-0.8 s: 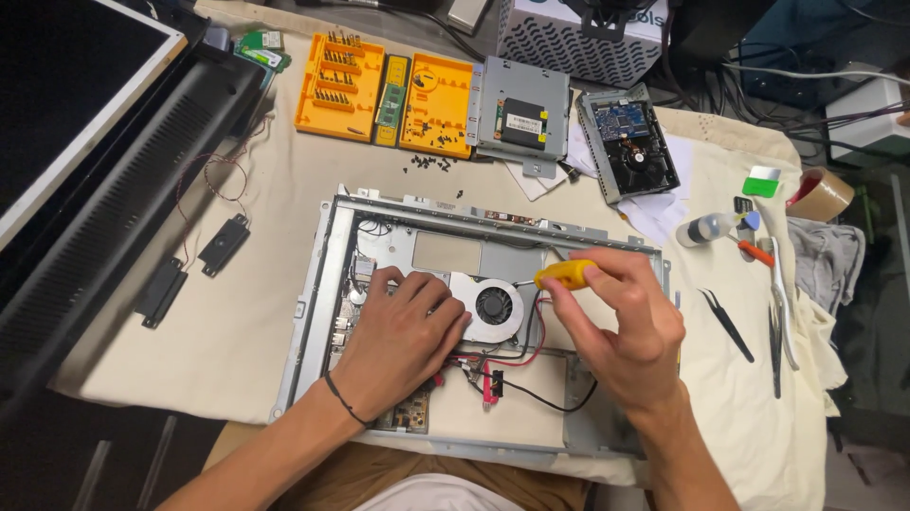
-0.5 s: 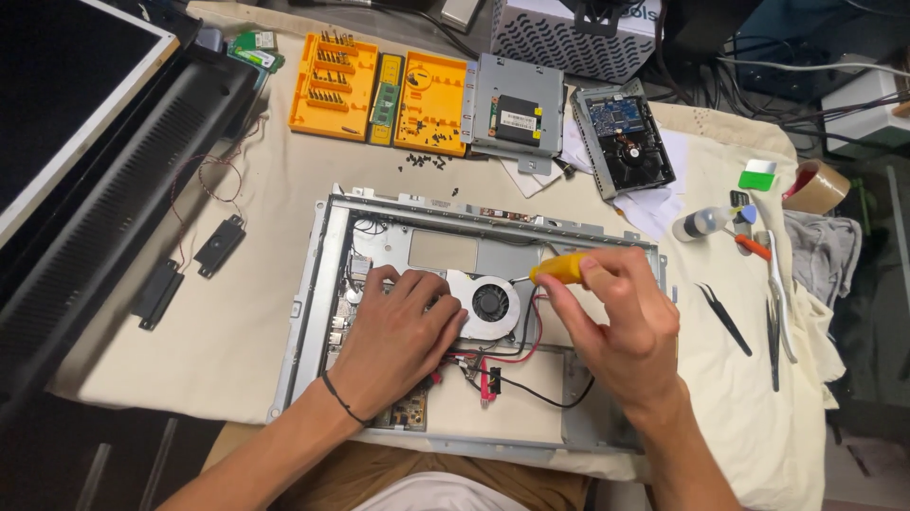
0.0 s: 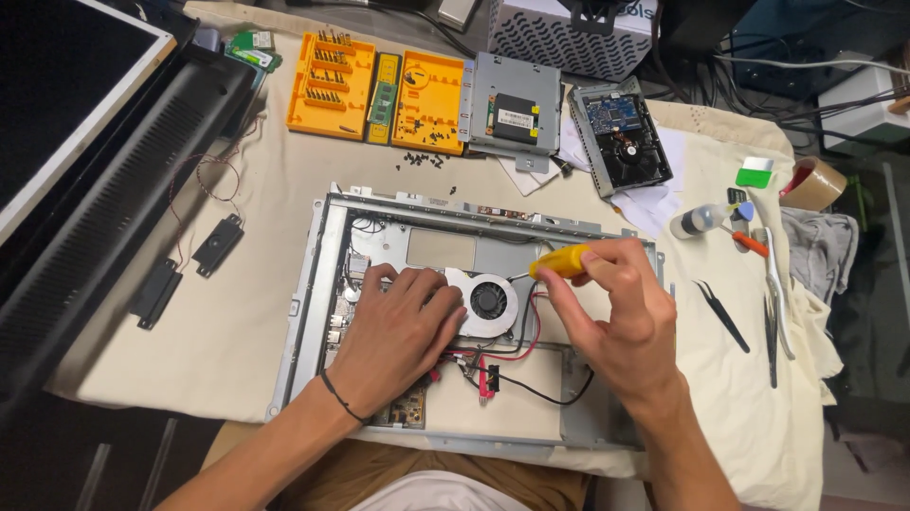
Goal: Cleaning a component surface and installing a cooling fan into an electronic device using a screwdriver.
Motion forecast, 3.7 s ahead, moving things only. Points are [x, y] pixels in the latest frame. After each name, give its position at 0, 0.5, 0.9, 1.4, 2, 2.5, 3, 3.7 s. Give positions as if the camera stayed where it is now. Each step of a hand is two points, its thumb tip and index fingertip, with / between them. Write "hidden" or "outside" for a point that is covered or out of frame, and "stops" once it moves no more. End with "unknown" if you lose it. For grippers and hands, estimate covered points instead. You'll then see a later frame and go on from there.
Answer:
yellow-handled screwdriver: [556, 264] [548, 265] [557, 264] [577, 221] [432, 134] [528, 206] [588, 266] [584, 283]
small black screw: hidden hidden hidden hidden hidden [408, 234] [450, 294] [457, 302]
left hand: [461, 312]/[454, 303] [459, 308]/[457, 287] [458, 307]/[461, 283] [460, 314]/[463, 287] [460, 315]/[451, 301] [432, 277]/[402, 229] [449, 298]/[452, 288] [462, 305]/[443, 305]
right hand: [551, 272]/[584, 268] [546, 283]/[567, 273] [554, 277]/[578, 274] [583, 234]/[630, 183] [436, 143]/[445, 96] [546, 210]/[591, 155] [616, 263]/[655, 221] [610, 280]/[648, 239]

